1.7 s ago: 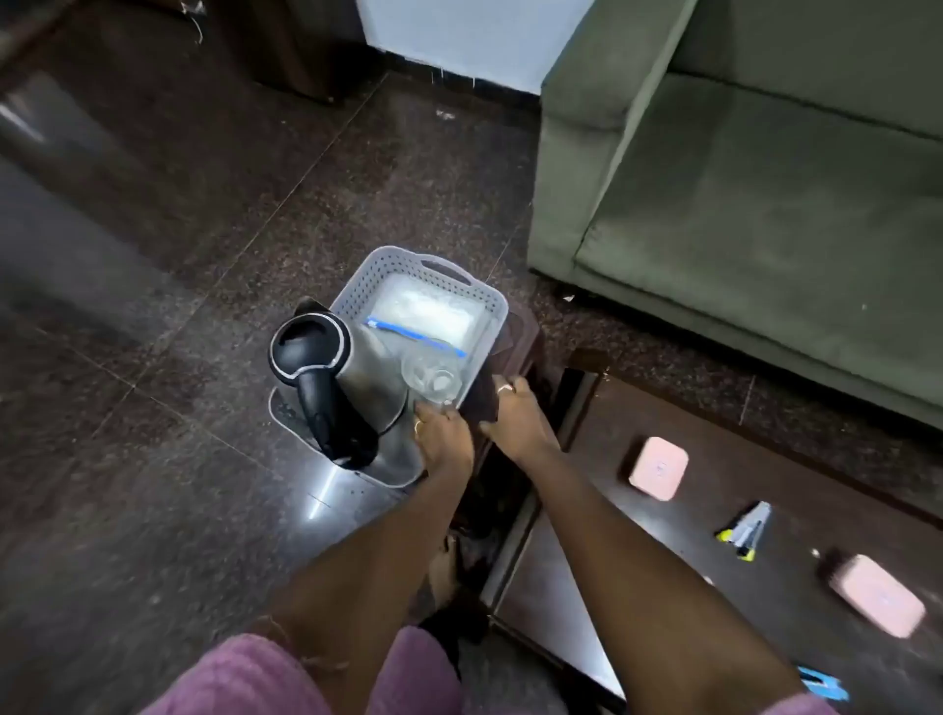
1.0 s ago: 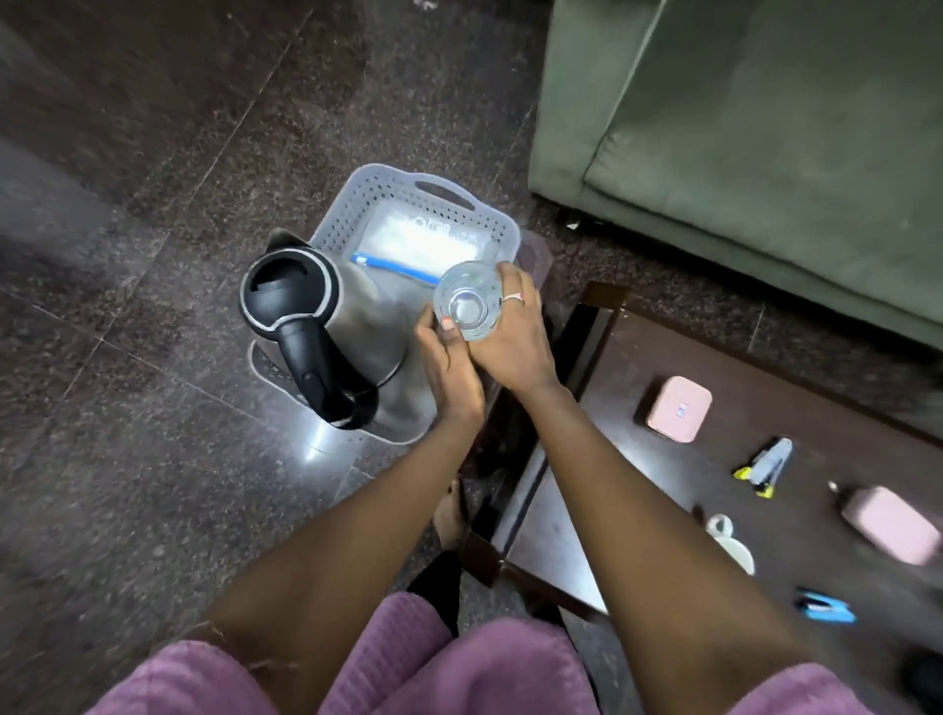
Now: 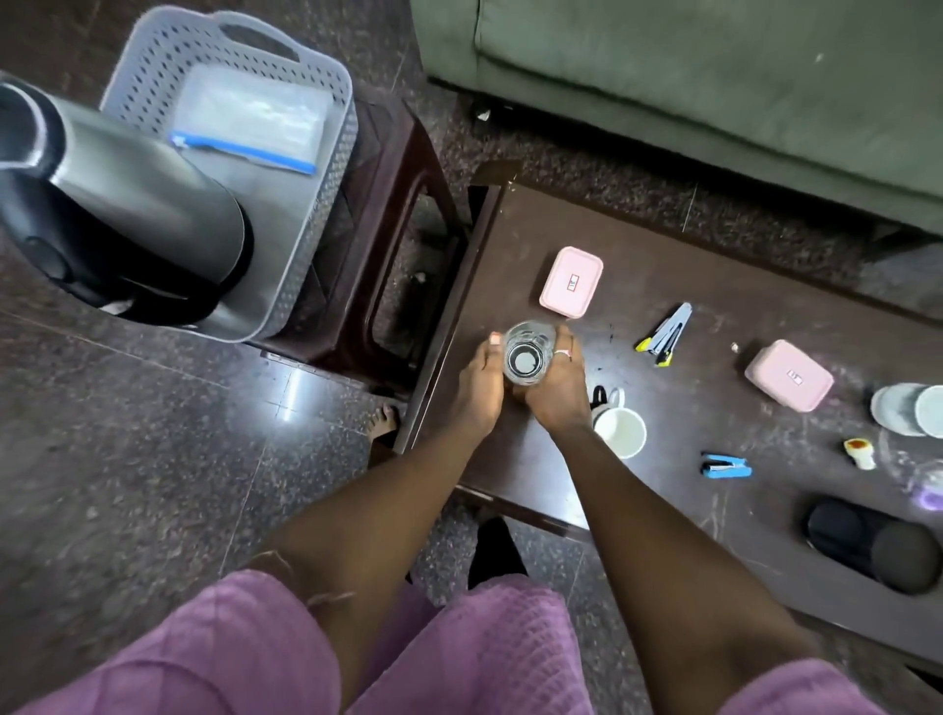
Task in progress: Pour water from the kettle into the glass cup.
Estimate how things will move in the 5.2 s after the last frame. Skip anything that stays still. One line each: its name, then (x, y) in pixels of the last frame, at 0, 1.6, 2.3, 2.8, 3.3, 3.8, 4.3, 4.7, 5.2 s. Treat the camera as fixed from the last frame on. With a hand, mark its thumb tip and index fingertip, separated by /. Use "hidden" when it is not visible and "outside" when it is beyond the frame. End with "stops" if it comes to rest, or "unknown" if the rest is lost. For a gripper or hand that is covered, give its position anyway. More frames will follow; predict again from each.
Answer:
steel kettle with black handle: (118, 214) (49, 147) (538, 248) (677, 374) (660, 395) (661, 393) (660, 396) stops
left hand: (496, 334)/(500, 337) (129, 312)/(98, 286) (439, 304)/(442, 269) (529, 390)/(486, 331) (539, 397)/(509, 322) (532, 396)/(507, 323) (530, 394)/(507, 323) stops
right hand: (510, 386)/(552, 327) (20, 217)/(49, 200) (590, 275)/(600, 248) (734, 388)/(765, 375) (657, 398)/(690, 380) (650, 393)/(668, 368) (638, 390)/(661, 362) (632, 385)/(654, 361) (630, 388)/(654, 362)

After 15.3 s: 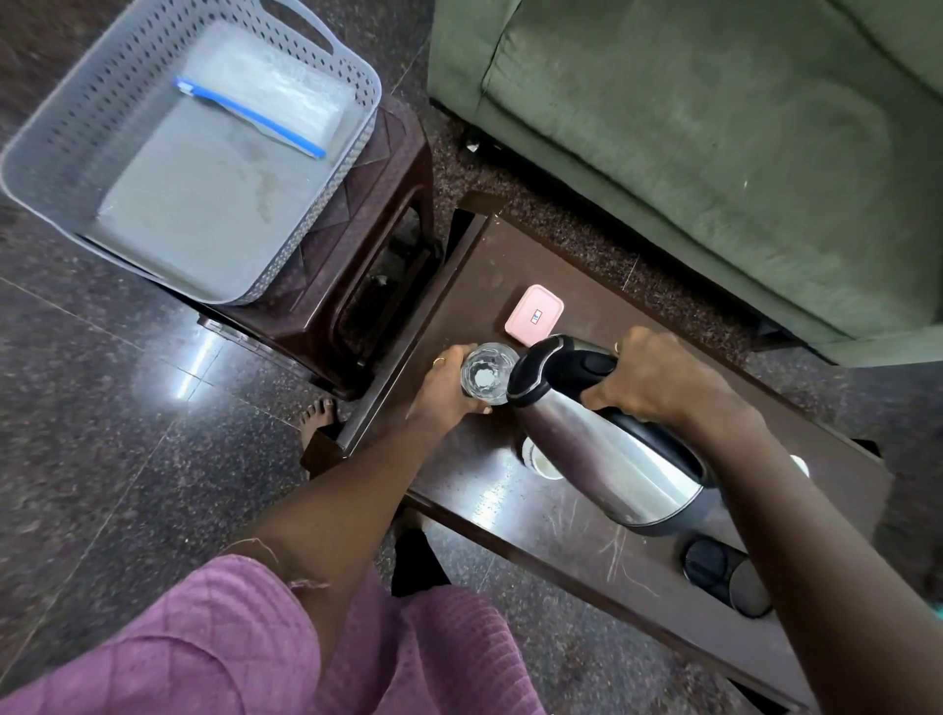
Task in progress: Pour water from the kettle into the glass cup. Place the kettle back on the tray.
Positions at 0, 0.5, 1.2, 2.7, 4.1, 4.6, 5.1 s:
clear glass cup: (488, 373) (491, 375) (491, 375) (471, 349) (727, 374) (715, 371) (705, 367)
steel kettle with black handle: (607, 436) (611, 431) (357, 181) (131, 157) stops
small pink lidded box: hidden hidden (670, 409) (670, 409) (710, 431) (673, 425) (657, 421)
left hand: (490, 414)/(472, 350) (472, 380)/(461, 326) (107, 237)/(40, 196) (386, 363)/(371, 299) (697, 411)/(681, 384) (661, 417)/(654, 398) (643, 401)/(649, 375)
right hand: (580, 399)/(611, 375) (642, 424)/(676, 428) (373, 210)/(367, 201) (432, 349)/(469, 303) (714, 387)/(759, 349) (701, 385)/(745, 348) (689, 381)/(732, 347)

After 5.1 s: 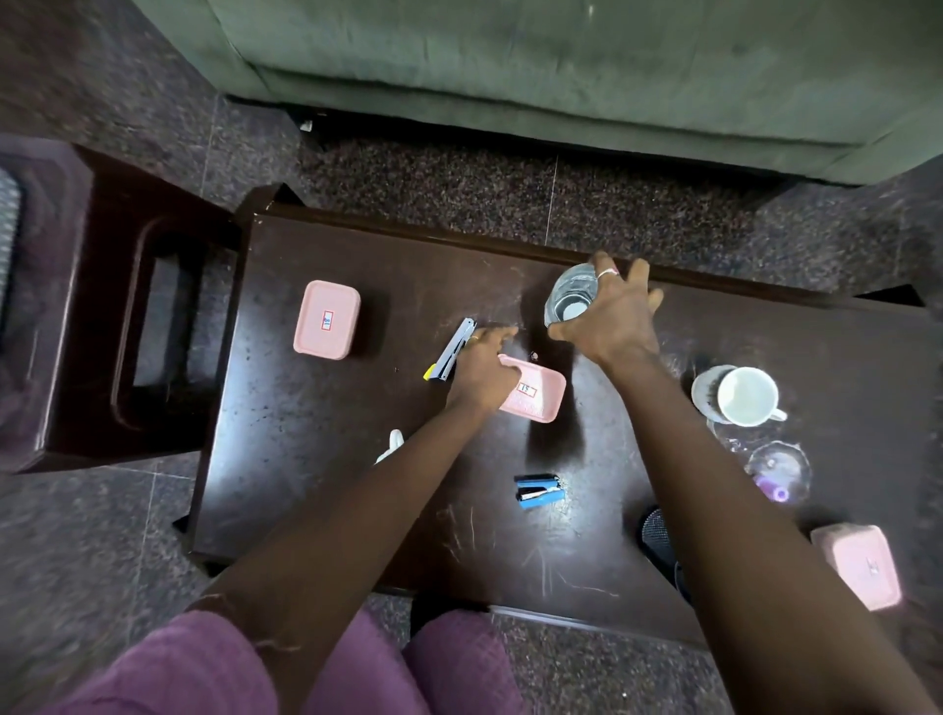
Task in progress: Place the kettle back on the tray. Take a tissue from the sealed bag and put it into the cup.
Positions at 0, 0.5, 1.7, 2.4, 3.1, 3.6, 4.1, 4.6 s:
clear glass cup: (572, 296) (573, 303) (583, 316) stops
clear zip bag with blue seal: outside outside outside outside outside (375, 393) (476, 403) (417, 407)
left hand: (507, 370)/(512, 331) (571, 354)/(560, 289) (238, 312)/(217, 257) outside outside (259, 357)/(268, 329) (381, 365)/(383, 347) (325, 344)/(323, 340)
right hand: (544, 327)/(595, 256) (547, 333)/(598, 259) (260, 318)/(282, 286) outside outside (444, 403)/(430, 390) (545, 398)/(529, 407) (579, 367)/(556, 368)

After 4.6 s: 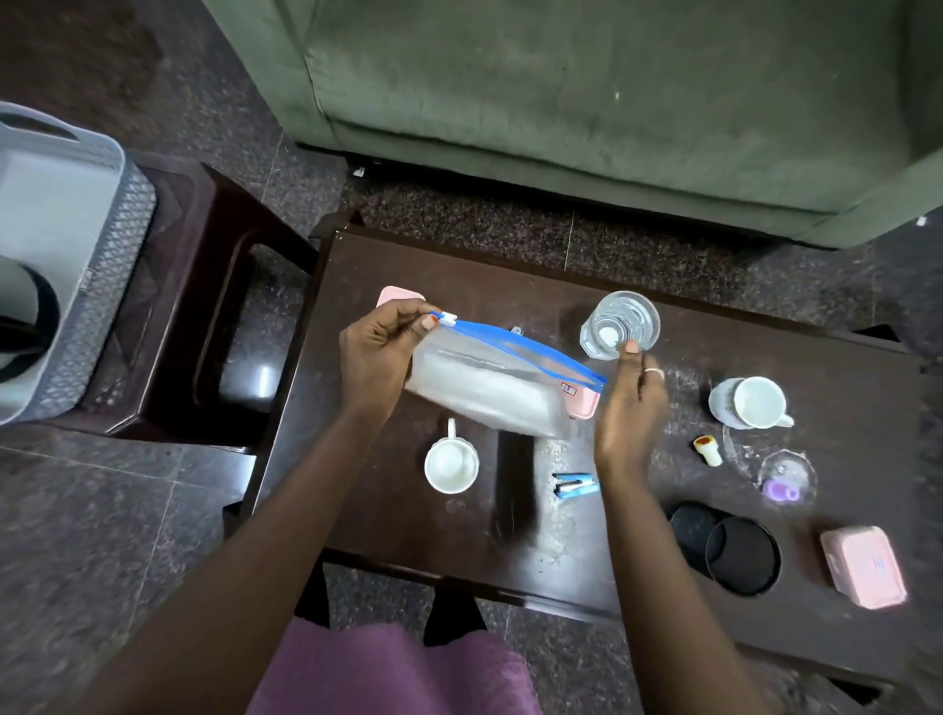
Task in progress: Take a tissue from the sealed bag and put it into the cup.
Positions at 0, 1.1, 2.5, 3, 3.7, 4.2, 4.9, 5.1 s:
clear zip bag with blue seal: (498, 377) (456, 343) (496, 320) (481, 348) (460, 343) (453, 334) (476, 341) (508, 355)
white tissue: hidden hidden hidden hidden hidden hidden (486, 342) (559, 341)
left hand: (432, 317)/(441, 308) (400, 291)/(405, 280) (446, 277)/(461, 252) (434, 309)/(452, 285) (406, 310)/(424, 289) (399, 308)/(415, 287) (457, 286)/(481, 269) (486, 300)/(508, 286)
right hand: (635, 347)/(610, 353) (541, 366)/(548, 356) (504, 355)/(486, 340) (482, 338)/(476, 342) (465, 342)/(464, 333) (463, 340)/(457, 335) (496, 335)/(496, 324) (583, 339)/(554, 284)

